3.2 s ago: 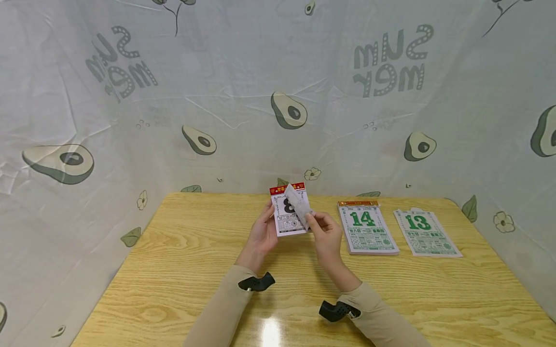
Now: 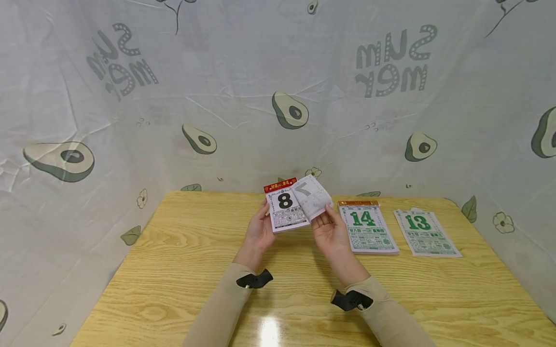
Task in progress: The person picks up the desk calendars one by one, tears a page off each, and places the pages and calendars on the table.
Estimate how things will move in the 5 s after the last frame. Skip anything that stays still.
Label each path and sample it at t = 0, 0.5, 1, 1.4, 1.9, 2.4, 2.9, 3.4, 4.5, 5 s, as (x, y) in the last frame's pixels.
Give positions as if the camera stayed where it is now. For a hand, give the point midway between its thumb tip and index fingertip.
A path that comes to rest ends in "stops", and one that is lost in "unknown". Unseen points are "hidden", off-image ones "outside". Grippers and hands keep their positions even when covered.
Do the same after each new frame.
small tear-off calendar with red header and black numerals: (285, 205) (282, 204) (283, 204) (280, 202) (282, 202) (278, 201) (277, 200) (275, 200) hidden (270, 202)
calendar page with black number 7: (312, 197) (309, 195) (311, 195) (314, 191) (317, 192) (322, 192) (328, 199) (332, 199) (339, 196) (317, 219)
left hand: (272, 199) (269, 198) (270, 197) (267, 197) (268, 196) (265, 196) stops
right hand: (331, 202) (328, 203) (331, 201) (335, 199) (337, 198) (342, 197) (343, 197) (349, 197) (339, 200) (322, 231)

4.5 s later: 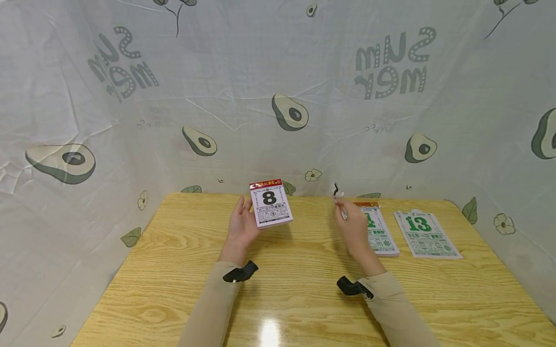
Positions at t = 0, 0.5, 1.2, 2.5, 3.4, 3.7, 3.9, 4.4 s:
small tear-off calendar with red header and black numerals: hidden (270, 204) (269, 209) (276, 219) stops
calendar page with black number 7: (339, 198) (318, 221) stops
right hand: (339, 201) (322, 232) (309, 239) (311, 242) unknown

